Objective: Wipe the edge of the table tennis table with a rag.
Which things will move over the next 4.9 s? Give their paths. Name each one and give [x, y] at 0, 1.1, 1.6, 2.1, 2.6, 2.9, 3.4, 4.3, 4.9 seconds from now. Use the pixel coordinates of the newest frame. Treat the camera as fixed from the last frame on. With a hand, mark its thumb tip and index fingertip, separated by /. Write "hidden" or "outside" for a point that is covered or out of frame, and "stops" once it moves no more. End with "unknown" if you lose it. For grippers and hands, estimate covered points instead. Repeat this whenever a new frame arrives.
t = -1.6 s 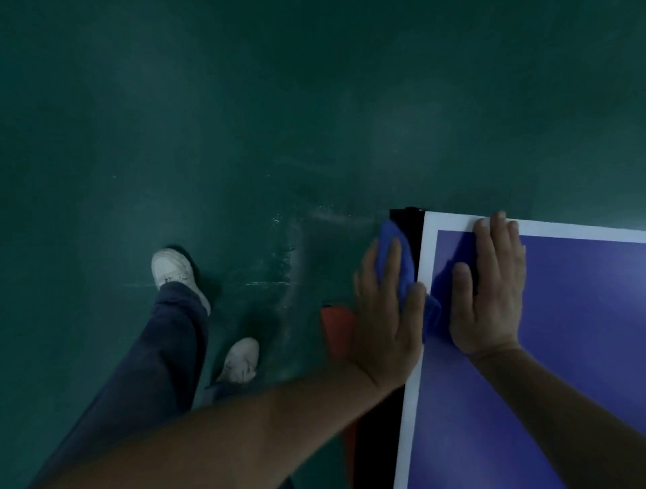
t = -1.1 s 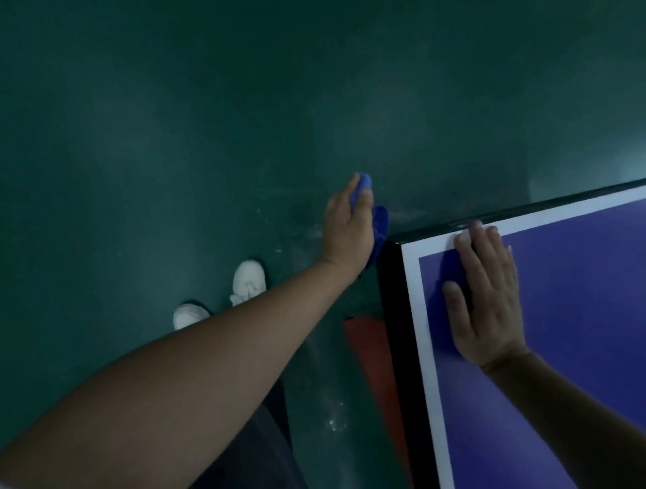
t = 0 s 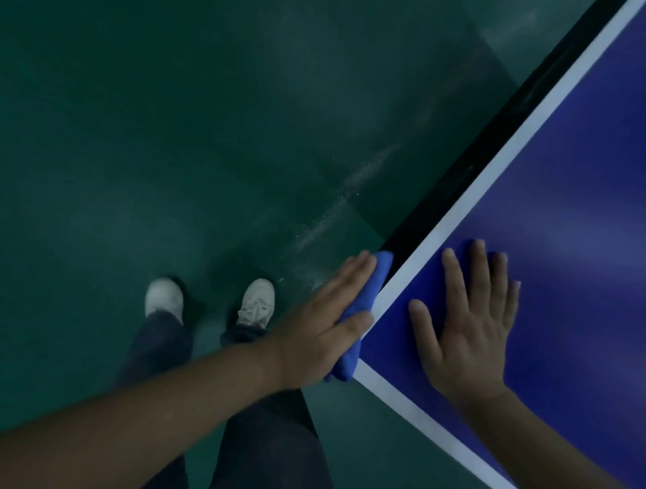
blue cleaning rag: [361, 311] [361, 295] [426, 227] [478, 165] [511, 130] [452, 204] [489, 154] [569, 57] [571, 54]
left hand: [367, 313]/[372, 257] [363, 311]/[374, 251] [433, 237]/[435, 188] [477, 183]/[479, 137] [524, 127]/[507, 87] [459, 217]/[464, 165] [496, 171]/[503, 118] [589, 57]/[574, 20] [588, 61]/[577, 20]
right hand: [421, 296]/[453, 249] [498, 207]/[537, 191] [501, 210]/[539, 196] [499, 210]/[537, 196] [499, 210]/[535, 196] [497, 210]/[526, 199] [610, 87]/[635, 76] [605, 88]/[629, 80] [608, 86]/[631, 80]

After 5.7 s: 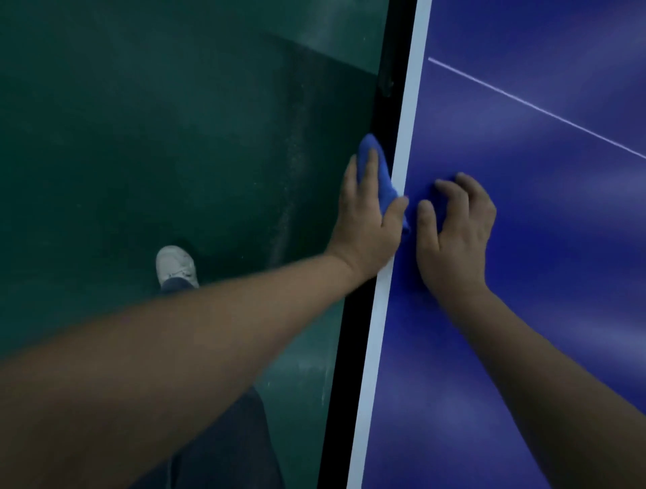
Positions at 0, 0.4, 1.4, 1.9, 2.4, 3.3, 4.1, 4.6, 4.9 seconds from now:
blue cleaning rag: [383, 184] [388, 152] [383, 151] [403, 64] [413, 5] [411, 11] outside outside outside
left hand: [399, 197]/[370, 149] [404, 164]/[376, 118] [401, 155]/[374, 121] [414, 75]/[387, 35] [424, 16]/outside [434, 18]/outside outside outside outside
right hand: [426, 204]/[439, 186] [433, 121]/[451, 92] [435, 88]/[454, 61] [437, 90]/[457, 61] [438, 91]/[458, 63] outside outside outside outside

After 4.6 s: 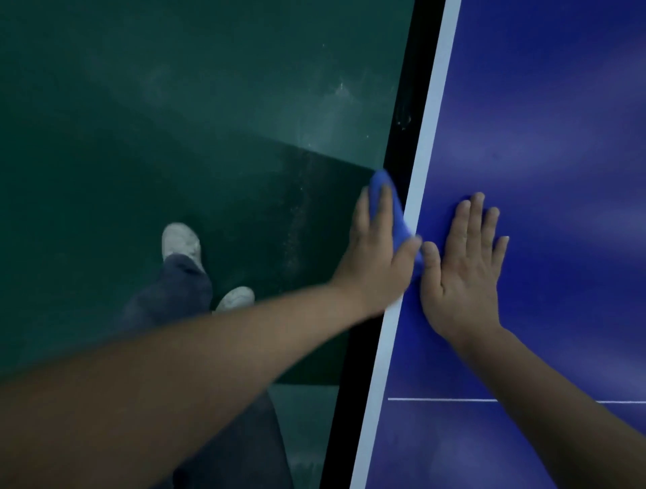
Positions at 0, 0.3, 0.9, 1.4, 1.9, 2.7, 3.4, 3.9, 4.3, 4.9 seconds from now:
blue cleaning rag: [397, 220] [396, 208] [409, 125] [433, 4] outside outside outside outside outside outside
left hand: [416, 231]/[381, 178] [417, 224]/[387, 167] [433, 136]/[400, 90] [449, 21]/outside outside outside outside outside outside outside
right hand: [430, 242]/[466, 202] [444, 189]/[477, 149] [485, 34]/[520, 10] [479, 39]/[516, 13] [481, 40]/[517, 13] [478, 34]/[502, 13] outside outside outside outside

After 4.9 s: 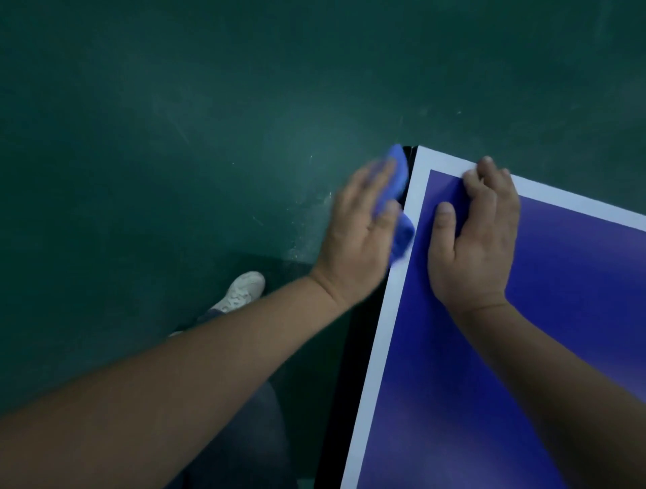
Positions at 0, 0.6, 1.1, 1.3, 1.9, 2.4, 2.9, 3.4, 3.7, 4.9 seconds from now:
blue cleaning rag: [395, 202] [379, 153] [428, 149] [441, 147] [517, 185] [546, 197] [544, 203] [546, 195] [605, 214] [636, 218]
left hand: [385, 204]/[381, 169] [376, 135]/[374, 131] [440, 135]/[456, 130] [445, 139]/[464, 135] [507, 173]/[522, 165] [535, 199]/[557, 176] [556, 202]/[569, 183] [546, 202]/[572, 184] [604, 220]/[622, 201] [640, 225]/outside
right hand: [450, 207]/[468, 180] [448, 203]/[466, 181] [464, 204]/[501, 195] [504, 213]/[536, 232] [516, 215]/[562, 244] [516, 215]/[552, 240] [517, 214]/[553, 238] [550, 219]/[558, 239] outside outside

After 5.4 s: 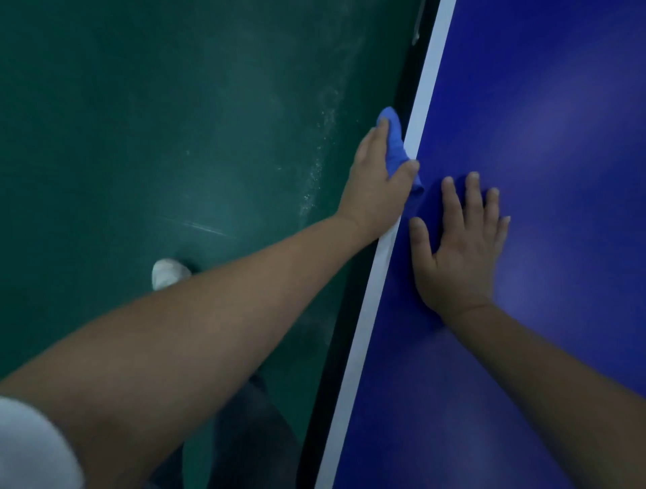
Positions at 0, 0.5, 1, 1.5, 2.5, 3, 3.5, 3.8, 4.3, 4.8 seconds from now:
blue cleaning rag: [399, 153] [395, 167] [387, 195] [399, 138] outside outside outside outside outside outside
left hand: [408, 160]/[381, 121] [404, 174]/[380, 132] [406, 212]/[379, 157] [414, 152]/[392, 103] outside outside outside outside outside outside
right hand: [420, 219]/[451, 180] [420, 218]/[452, 181] [433, 195]/[450, 180] [464, 42]/[487, 12] [469, 47]/[485, 21] outside outside outside outside outside

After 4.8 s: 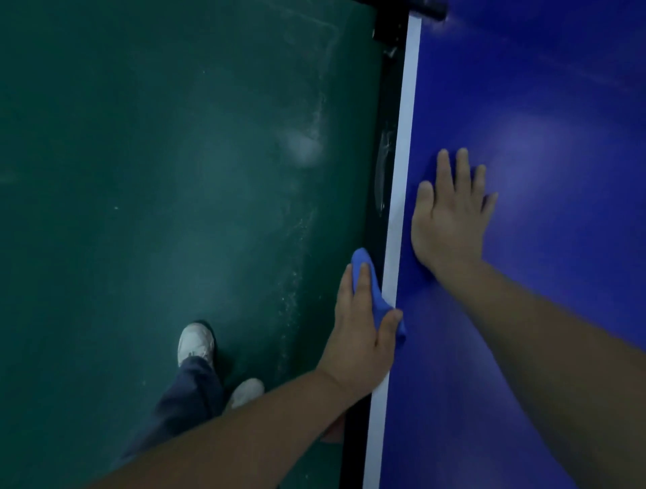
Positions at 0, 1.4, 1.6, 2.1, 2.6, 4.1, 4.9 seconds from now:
blue cleaning rag: [376, 295] [393, 148] [396, 111] [400, 55] [400, 53] [498, 46] [408, 28]
left hand: [395, 305]/[365, 256] [406, 159]/[382, 121] [411, 116]/[385, 83] [409, 56]/[389, 28] [407, 50]/[389, 30] [386, 27]/outside [406, 12]/outside
right hand: [428, 184]/[447, 153] [429, 185]/[444, 161] [427, 183]/[441, 163] [433, 108]/[435, 96] [431, 105]/[432, 95] [494, 39]/[499, 43] [403, 38]/[413, 23]

